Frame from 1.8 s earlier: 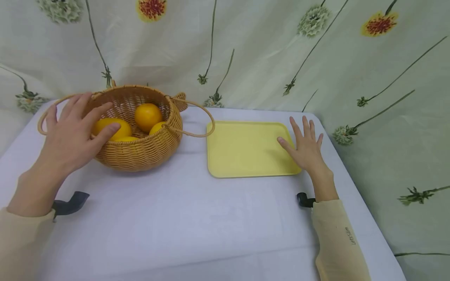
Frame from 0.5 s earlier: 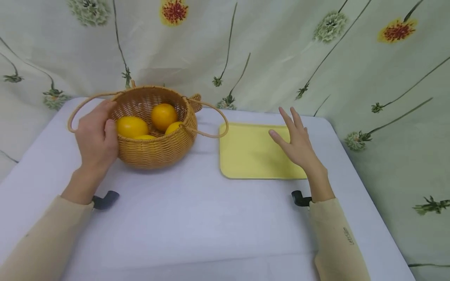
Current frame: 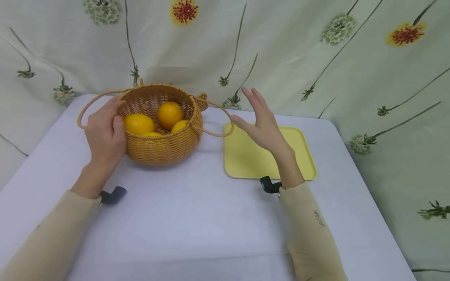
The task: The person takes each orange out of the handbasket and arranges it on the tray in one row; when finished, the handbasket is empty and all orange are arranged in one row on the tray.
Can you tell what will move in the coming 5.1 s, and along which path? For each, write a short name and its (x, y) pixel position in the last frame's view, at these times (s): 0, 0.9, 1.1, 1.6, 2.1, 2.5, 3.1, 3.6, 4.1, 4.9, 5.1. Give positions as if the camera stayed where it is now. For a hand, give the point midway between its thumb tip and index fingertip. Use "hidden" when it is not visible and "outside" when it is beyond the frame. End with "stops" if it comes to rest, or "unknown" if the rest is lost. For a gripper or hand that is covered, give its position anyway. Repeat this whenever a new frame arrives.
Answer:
yellowish orange: (152, 134) (152, 134) (152, 134) hidden hidden hidden hidden hidden (148, 113) (192, 104) (214, 104)
right hand: (228, 103) (162, 107) (156, 108) (142, 127) (142, 130) (141, 131) (141, 134) (138, 128) (143, 117) (185, 104) (206, 103)

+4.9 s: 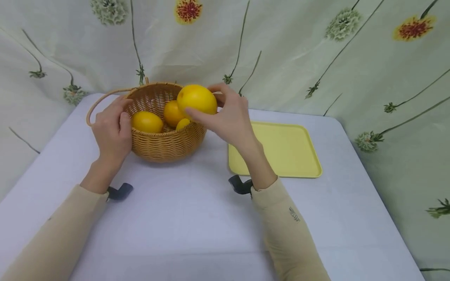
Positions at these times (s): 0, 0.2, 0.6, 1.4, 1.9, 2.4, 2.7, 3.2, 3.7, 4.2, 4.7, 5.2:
yellowish orange: (196, 101) (218, 101) (240, 101) (241, 124) (238, 124) (242, 123) (243, 122) (238, 123) (242, 124) (244, 123) (237, 124) (237, 123)
right hand: (189, 102) (209, 100) (233, 99) (238, 124) (233, 125) (236, 119) (236, 119) (233, 121) (235, 122) (234, 121) (228, 121) (228, 121)

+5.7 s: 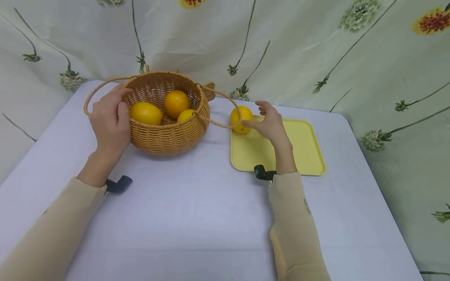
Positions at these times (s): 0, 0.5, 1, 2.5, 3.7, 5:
yellowish orange: (146, 114) (146, 114) (146, 114) (143, 112) (146, 119) (192, 99)
right hand: (241, 113) (236, 99) (200, 80) (136, 108) (141, 117) (181, 99)

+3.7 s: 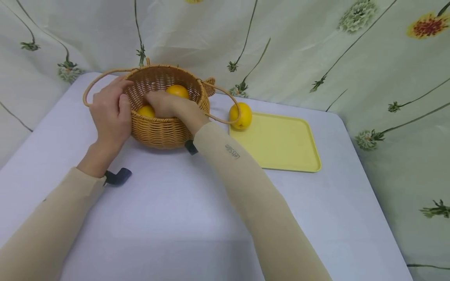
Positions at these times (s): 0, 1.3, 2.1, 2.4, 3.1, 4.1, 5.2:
yellowish orange: (146, 112) (193, 92) (261, 96) (273, 101) (266, 115) stops
right hand: (141, 110) (183, 93) (247, 97) (259, 101) (252, 114) (253, 113) (253, 103)

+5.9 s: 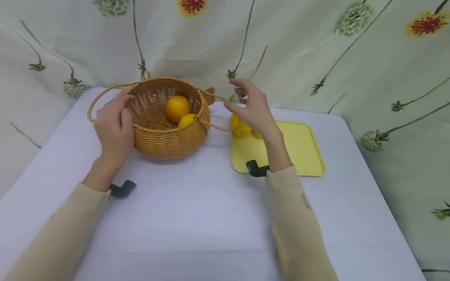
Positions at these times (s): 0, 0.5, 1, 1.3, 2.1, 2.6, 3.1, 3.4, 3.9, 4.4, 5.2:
darker orange: (178, 108) (178, 108) (178, 108) (174, 110) (169, 111) (161, 120) (160, 123) (157, 122) (156, 120) (159, 99) (196, 97)
right hand: (218, 93) (182, 89) (163, 92) (157, 98) (156, 106) (154, 116) (150, 121) (150, 122) (153, 121) (150, 99) (184, 96)

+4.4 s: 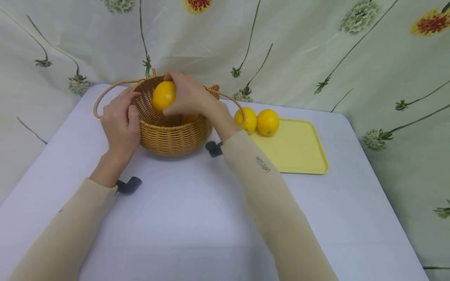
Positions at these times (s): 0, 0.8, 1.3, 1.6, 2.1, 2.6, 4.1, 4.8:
darker orange: (165, 96) (203, 94) (222, 103) (236, 107) (269, 105) (291, 108) (289, 123) (288, 123)
right hand: (156, 96) (191, 93) (210, 100) (224, 105) (257, 102) (279, 105) (280, 116) (278, 106)

